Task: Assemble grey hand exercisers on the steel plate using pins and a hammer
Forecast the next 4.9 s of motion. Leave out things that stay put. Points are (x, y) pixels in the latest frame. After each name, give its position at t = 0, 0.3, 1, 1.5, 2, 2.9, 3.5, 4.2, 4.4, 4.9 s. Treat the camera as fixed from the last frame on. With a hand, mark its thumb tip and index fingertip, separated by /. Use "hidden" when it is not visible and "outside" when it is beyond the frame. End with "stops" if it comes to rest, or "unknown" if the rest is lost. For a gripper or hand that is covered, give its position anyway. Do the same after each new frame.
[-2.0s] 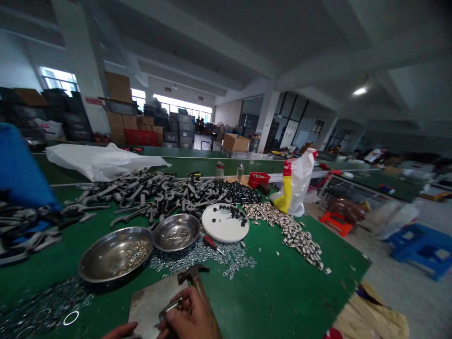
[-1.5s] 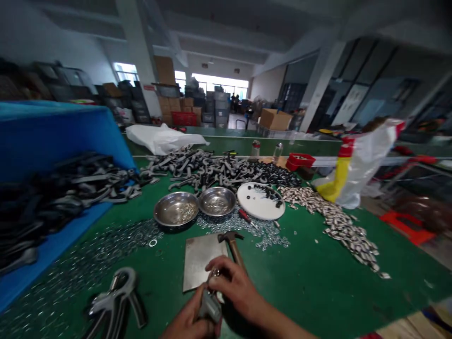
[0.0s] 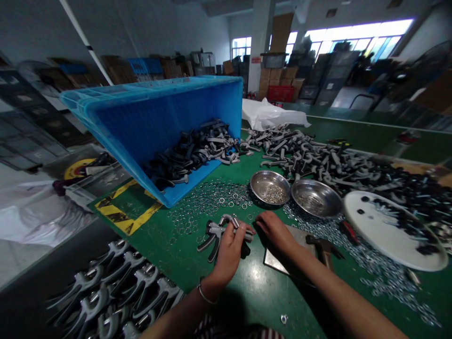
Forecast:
grey and black exerciser handle with adjuster socket: (239, 233) (234, 233) (272, 251) (286, 244) (291, 246) (292, 263) (283, 264) (276, 266) (273, 264) (271, 260)
steel coil spring: (234, 223) (230, 225) (267, 235) (278, 230) (283, 230) (285, 243) (280, 245) (272, 247) (269, 244) (269, 243)
adjusting screw with black knob: hidden hidden hidden hidden (395, 221) (306, 267) (296, 273) (287, 279) (284, 277) (285, 268)
left hand: (244, 223)/(250, 229) (241, 227)/(246, 231) (275, 238)/(276, 240) (289, 237)/(289, 244) (297, 233)/(297, 244) (295, 250)/(292, 253) (289, 254)/(288, 256) (280, 256)/(279, 259) (277, 251)/(275, 256) (278, 251)/(274, 256)
right hand: (258, 222)/(257, 224) (253, 217)/(253, 219) (284, 259)/(284, 252) (361, 240)/(354, 233) (388, 225)/(385, 225) (312, 267)/(305, 274) (289, 280)/(293, 281) (289, 274)/(288, 291) (286, 270)/(286, 280) (282, 279)/(285, 271)

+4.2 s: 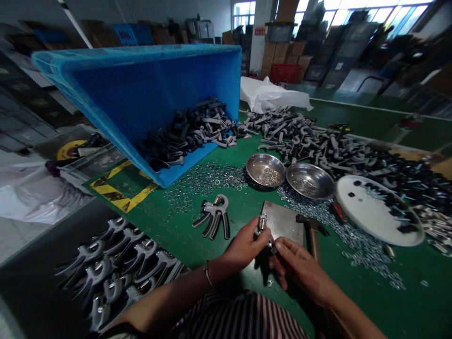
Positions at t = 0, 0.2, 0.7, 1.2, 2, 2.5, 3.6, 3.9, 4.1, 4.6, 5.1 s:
steel coil spring: (262, 222) (259, 219) (259, 219) (255, 222) (260, 225) (259, 220) (260, 219) (267, 226) (257, 221) (260, 227) (270, 232)
left hand: (269, 231)/(267, 233) (266, 225)/(264, 230) (267, 225)/(264, 230) (263, 227)/(261, 232) (269, 229)/(266, 232) (267, 227)/(265, 232) (271, 225)/(269, 229) (272, 229)/(266, 233) (265, 226)/(261, 231) (266, 230)/(264, 235) (278, 235)/(276, 235)
right hand: (276, 244)/(273, 259) (273, 240)/(272, 250) (269, 249)/(272, 243) (279, 242)/(262, 251) (270, 247)/(265, 264) (267, 247)/(268, 255) (271, 245)/(269, 241) (274, 235)/(268, 259) (268, 246)/(263, 250) (266, 255)/(268, 257) (278, 243)/(272, 258)

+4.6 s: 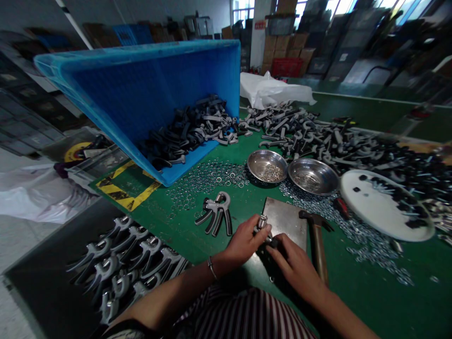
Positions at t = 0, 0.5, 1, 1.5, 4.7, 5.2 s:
grey and black exerciser handle with adjuster socket: (262, 234) (270, 234) (274, 235) (276, 233) (281, 216) (281, 216)
steel coil spring: (262, 222) (272, 228) (274, 228) (276, 224) (294, 214) (294, 214)
adjusting screw with black knob: (273, 243) (277, 242) hidden hidden (285, 227) (285, 227)
wooden-handled claw hammer: (319, 251) (319, 251) (319, 251) (319, 251) (335, 257) (317, 222)
left hand: (268, 226)/(266, 230) (280, 230)/(278, 230) (283, 229)/(282, 230) (286, 224)/(282, 227) (306, 177)/(306, 178) unknown
right hand: (268, 250)/(270, 252) (280, 238)/(274, 254) (287, 233)/(280, 247) (290, 237)/(280, 243) (338, 252)/(329, 249) unknown

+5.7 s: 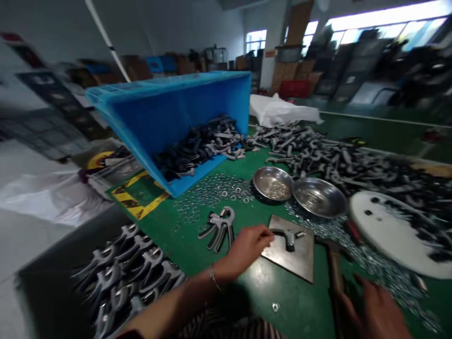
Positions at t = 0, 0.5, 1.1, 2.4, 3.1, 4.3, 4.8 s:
grey and black exerciser handle with adjuster socket: (287, 235) (291, 236) (290, 239) (298, 230) (279, 260) hidden (290, 248)
grey and black hooked exerciser handle: hidden hidden hidden hidden (294, 264) (299, 287) (285, 252)
steel coil spring: (299, 234) (303, 235) (302, 236) (315, 231) (302, 243) hidden hidden
adjusting screw with black knob: (290, 248) (292, 248) hidden hidden hidden hidden (302, 263)
wooden-handled claw hammer: (336, 277) (361, 292) (346, 268) (354, 285) stops
left hand: (276, 239)/(278, 241) (296, 226)/(293, 229) (305, 255)/(299, 219) (289, 160)/(287, 158) (290, 263)/(291, 252) (306, 317)/(298, 285) (309, 238)/(297, 225)
right hand: (341, 294)/(348, 280) (357, 274)/(350, 283) (356, 273)/(348, 275) (320, 227)/(315, 223) (301, 249)/(301, 255) (306, 298)/(292, 281) (336, 209)/(332, 212)

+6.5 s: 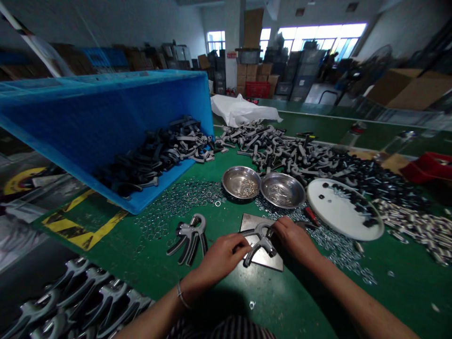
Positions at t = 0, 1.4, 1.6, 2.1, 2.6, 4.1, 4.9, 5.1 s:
grey and black exerciser handle with adjuster socket: (259, 240) (258, 236) (258, 236) (258, 236) (263, 240) (257, 243) (251, 245) (251, 244)
grey and black hooked exerciser handle: (257, 245) (259, 242) (259, 242) (259, 242) (258, 243) (268, 240) (263, 242) (263, 241)
steel coil spring: (269, 233) (269, 233) (269, 233) (269, 233) (269, 234) (255, 228) hidden hidden
wooden-handled claw hammer: (318, 262) (318, 262) (318, 262) (316, 258) (325, 261) (299, 245) stops
red-handled screwdriver: (311, 216) (311, 216) (311, 216) (311, 216) (311, 216) (313, 217) (279, 221) (278, 221)
left hand: (250, 248)/(249, 252) (260, 306)/(256, 297) (264, 302)/(262, 295) (269, 274)/(268, 272) (265, 230)/(261, 231) (253, 231)/(252, 222) (254, 244)/(252, 231) (254, 244)/(252, 230)
right hand: (275, 229)/(274, 233) (293, 334)/(289, 329) (282, 326)/(280, 325) (319, 275)/(317, 267) (318, 254)/(315, 256) (320, 233)/(322, 234) (270, 218)/(272, 222) (270, 219)/(272, 222)

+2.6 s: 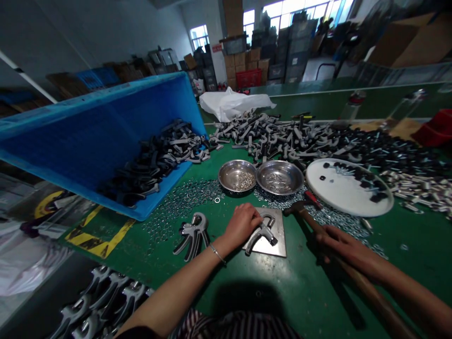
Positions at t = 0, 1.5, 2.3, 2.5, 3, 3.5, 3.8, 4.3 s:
grey and black exerciser handle with adjuster socket: (263, 230) (258, 233) (253, 236) (252, 235) (253, 239) (252, 233) stops
grey and black hooked exerciser handle: (259, 233) (269, 229) (265, 231) (265, 231) (265, 233) (265, 227) stops
steel coil spring: (270, 223) (257, 219) hidden hidden hidden (256, 216) stops
adjusting screw with black knob: (273, 241) hidden hidden hidden hidden (243, 224) stops
wooden-handled claw hammer: (328, 243) (293, 229) stops
red-handled screwdriver: (312, 199) (314, 200) (275, 209) (275, 208) (257, 198) (327, 215) (313, 214) hidden
left hand: (263, 219)/(260, 221) (252, 222)/(250, 213) (255, 235)/(252, 222) (255, 235)/(251, 221) (255, 236)/(252, 224) (284, 272)/(287, 269) (299, 273)/(294, 272) (294, 263)/(292, 262)
right hand: (318, 236)/(317, 239) (322, 216)/(325, 217) (266, 207)/(269, 210) (266, 208)/(269, 210) (251, 201)/(256, 208) (324, 218)/(335, 223) (315, 224)/(313, 223) (242, 183)/(244, 180)

